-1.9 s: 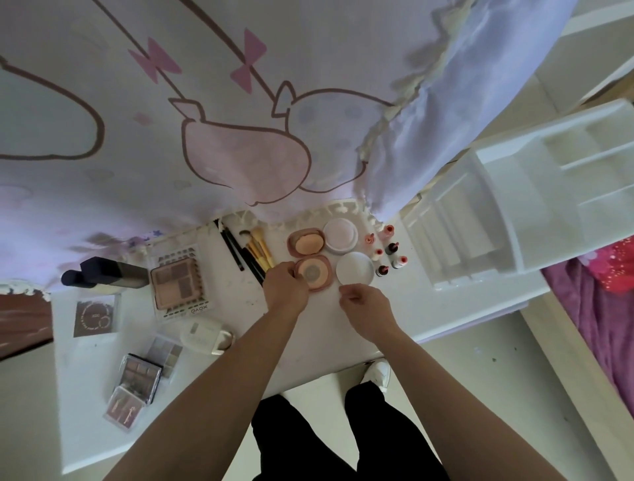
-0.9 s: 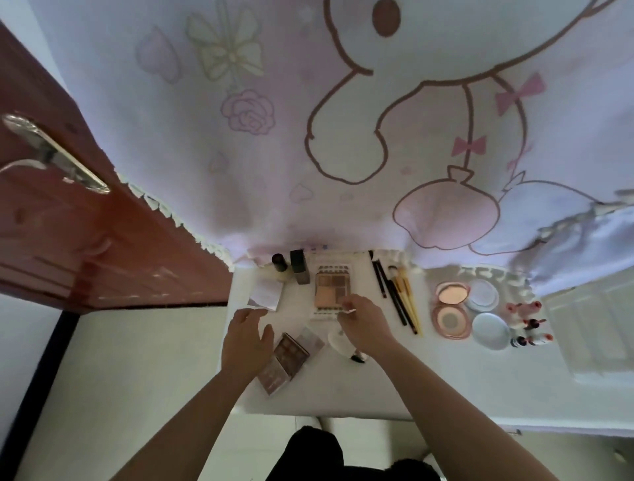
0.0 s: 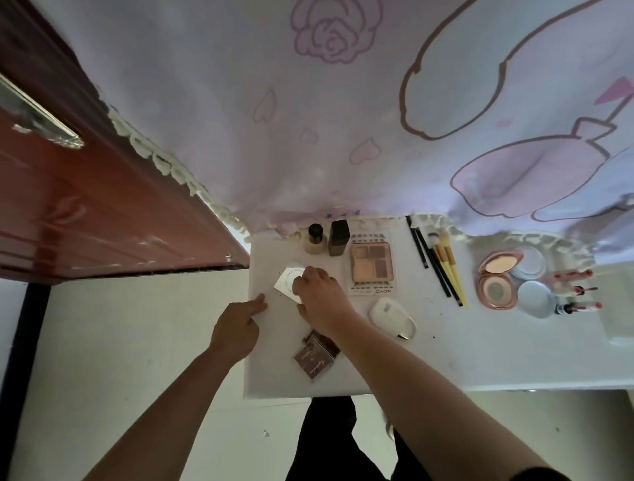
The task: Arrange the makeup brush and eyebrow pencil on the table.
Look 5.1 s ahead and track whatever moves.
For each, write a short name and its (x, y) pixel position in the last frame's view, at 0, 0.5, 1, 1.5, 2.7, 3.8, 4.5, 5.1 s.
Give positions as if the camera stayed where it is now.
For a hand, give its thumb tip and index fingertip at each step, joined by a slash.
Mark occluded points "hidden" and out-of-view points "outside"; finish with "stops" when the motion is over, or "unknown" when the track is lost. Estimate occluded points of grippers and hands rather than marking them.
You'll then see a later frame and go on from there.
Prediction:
square mirrored powder compact: (291, 282) (345, 286) (471, 295) (556, 314) (562, 329) (525, 327) (515, 322) (510, 312)
left hand: (244, 320)/(265, 300) (302, 274)/(309, 292) (502, 282)/(504, 324) (611, 319)/(576, 325) (615, 340)/(597, 334) (585, 314)/(568, 330) (547, 305)/(556, 330) (542, 310)/(534, 333)
right hand: (305, 301)/(300, 287) (348, 315)/(363, 294) (494, 348)/(519, 312) (612, 372)/(611, 298) (608, 397)/(579, 327) (577, 355)/(550, 329) (560, 347)/(543, 298) (577, 297)/(565, 265)

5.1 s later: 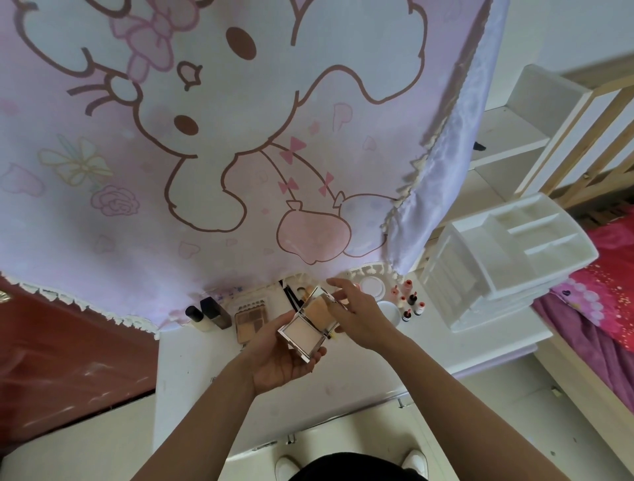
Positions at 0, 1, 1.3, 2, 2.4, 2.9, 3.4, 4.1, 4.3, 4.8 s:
square mirrored powder compact: (311, 325) (321, 350) (338, 348) (351, 317) (332, 313) (321, 316) (320, 317) (322, 311) stops
long black eyebrow pencil: (292, 297) (292, 297) (292, 297) (292, 297) (287, 288) (276, 293) (278, 298) (272, 305) stops
black eyeliner pencil: hidden (303, 316) (303, 316) (313, 317) (304, 316) (293, 315) (282, 314) (288, 324) stops
yellow brush with dark bristles: hidden (309, 303) (309, 303) (309, 303) (296, 296) (288, 297) (288, 300) (298, 314) stops
yellow brush with tan bristles: hidden (316, 302) (316, 302) (316, 302) (309, 297) (293, 300) (294, 305) (292, 305) (292, 305) hidden
left hand: (300, 314)/(323, 335) (305, 349)/(314, 347) (324, 355)/(332, 351) (323, 327)/(326, 312) (308, 328)/(312, 309) (300, 331)/(304, 317) (308, 335)/(305, 319) (263, 347)/(259, 326) (245, 362)/(246, 341) (239, 359)/(246, 334)
right hand: (325, 299)/(325, 282) (334, 320)/(335, 307) (356, 353)/(362, 343) (367, 333)/(365, 326) (347, 325)/(345, 319) (337, 326)/(334, 318) (338, 333)/(338, 326) (306, 326)/(305, 319) (282, 328)/(282, 328) (285, 330)/(286, 334)

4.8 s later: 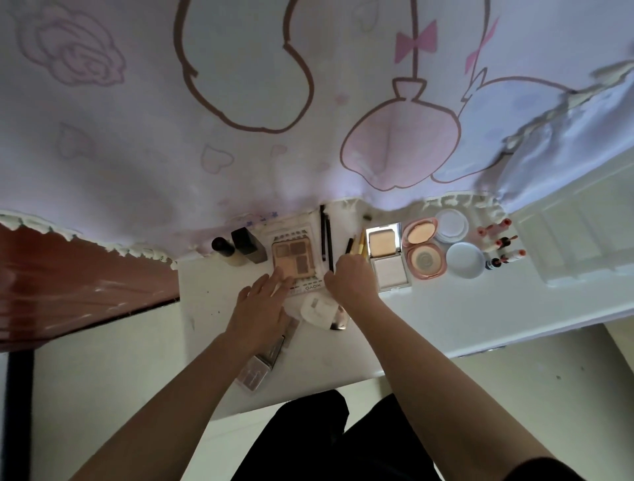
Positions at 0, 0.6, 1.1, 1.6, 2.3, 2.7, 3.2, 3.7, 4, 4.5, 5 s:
long black eyebrow pencil: (329, 243) (329, 245) (361, 262) (430, 275) outside outside outside (582, 237) (540, 246) (527, 255) (536, 278)
left hand: (283, 305)/(289, 275) (287, 258)/(287, 248) (329, 211)/(336, 214) (380, 231)/(382, 234) (432, 257)/(433, 258) (501, 277)/(506, 279) (507, 269)/(511, 267) (485, 286)/(472, 294) (447, 323)/(439, 304) (436, 316)/(432, 301) (308, 293)/(307, 263)
right hand: (338, 272)/(341, 278) (339, 278)/(340, 285) (387, 291)/(366, 293) (453, 287)/(433, 294) (599, 272)/(578, 289) (609, 272)/(592, 264) (610, 256)/(591, 251) (568, 270)/(567, 243) (558, 285)/(549, 279) (536, 278)/(532, 272) (377, 253)/(372, 256)

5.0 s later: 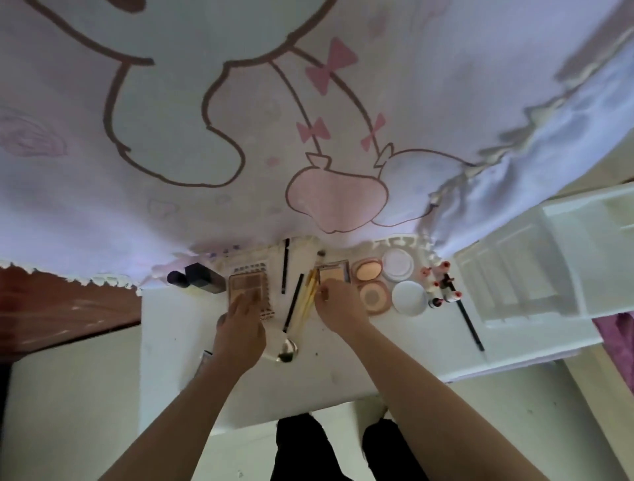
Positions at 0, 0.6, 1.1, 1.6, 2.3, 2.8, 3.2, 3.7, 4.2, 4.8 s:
slim black makeup pencil: (285, 266) (282, 262) (284, 271) (318, 303) (431, 316) (452, 354) (456, 329) (443, 322) (448, 326) (448, 326)
short black pencil cap: hidden hidden hidden hidden (345, 308) (393, 343) (426, 338) (444, 329) stops
left hand: (256, 326)/(258, 296) (240, 324)/(253, 290) (247, 310)/(259, 298) (295, 276)/(299, 269) (345, 292)/(339, 292) (401, 360)/(393, 349) (427, 350)/(429, 350) (441, 333)/(448, 344) (354, 344)/(349, 336) (249, 350)/(258, 341)
right hand: (321, 291)/(318, 292) (280, 286)/(287, 299) (288, 300)/(285, 313) (343, 322)/(337, 334) (455, 342)/(459, 364) (469, 386)/(460, 381) (473, 356)/(470, 362) (463, 350)/(462, 338) (419, 339)/(414, 324) (299, 321)/(295, 315)

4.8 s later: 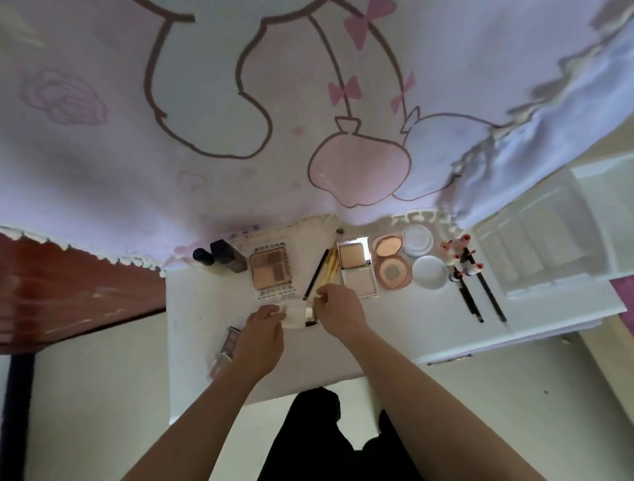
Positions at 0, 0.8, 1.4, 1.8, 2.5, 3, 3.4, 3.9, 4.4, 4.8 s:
black eyeliner pencil: (316, 274) (303, 260) (360, 269) (363, 266) (326, 252) (410, 290) (410, 312) (458, 310) (467, 298) (467, 298)
black eyeliner cap: hidden hidden hidden hidden (428, 318) (463, 332) (462, 322) (489, 331) (460, 315) (453, 303)
left hand: (274, 324)/(281, 317) (269, 308)/(273, 294) (364, 278)/(360, 277) (376, 268)/(378, 273) (294, 233)/(300, 241) (390, 319)/(397, 316) (415, 341)/(413, 343) (452, 338)/(451, 346) (413, 324)/(410, 315) (391, 329)/(385, 315)
right hand: (322, 295)/(318, 291) (306, 286)/(311, 303) (398, 269)/(388, 281) (401, 283)/(388, 296) (432, 308)/(421, 328) (467, 339)/(457, 334) (462, 329)/(457, 322) (495, 341)/(489, 333) (470, 327)/(462, 319) (462, 312)/(462, 321)

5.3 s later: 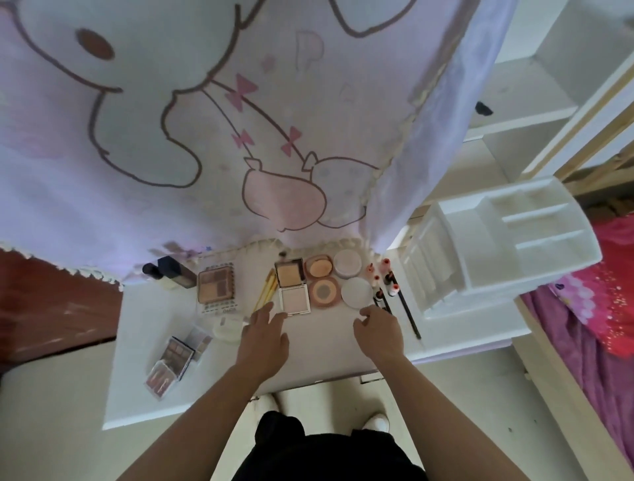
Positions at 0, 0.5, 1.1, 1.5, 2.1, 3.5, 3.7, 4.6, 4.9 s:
yellow brush with dark bristles: (272, 288) (272, 288) (272, 288) (258, 295) (269, 324) (340, 344) stops
yellow brush with tan bristles: hidden hidden (259, 296) (277, 301) (340, 331) (342, 324) stops
thin yellow makeup brush: (265, 291) (265, 291) (265, 291) (265, 291) (265, 291) (267, 320) (278, 335) (317, 332) (317, 336)
white oval bottle with metallic cap: (228, 328) (243, 329) (226, 321) (211, 329) stops
left hand: (285, 333)/(284, 312) (240, 347)/(250, 319) (207, 341)/(213, 320) (248, 298)/(243, 301) (269, 340)/(260, 350) (268, 345)/(261, 344) (277, 362)/(271, 363) (320, 351)/(321, 356) (292, 326)/(290, 335)
right hand: (359, 319)/(360, 311) (283, 319)/(285, 308) (262, 320)/(263, 320) (279, 323)/(283, 312) (349, 359)/(346, 348) (352, 349)/(351, 345) (349, 350)/(349, 343) (350, 347)/(352, 343) (351, 327)/(354, 326)

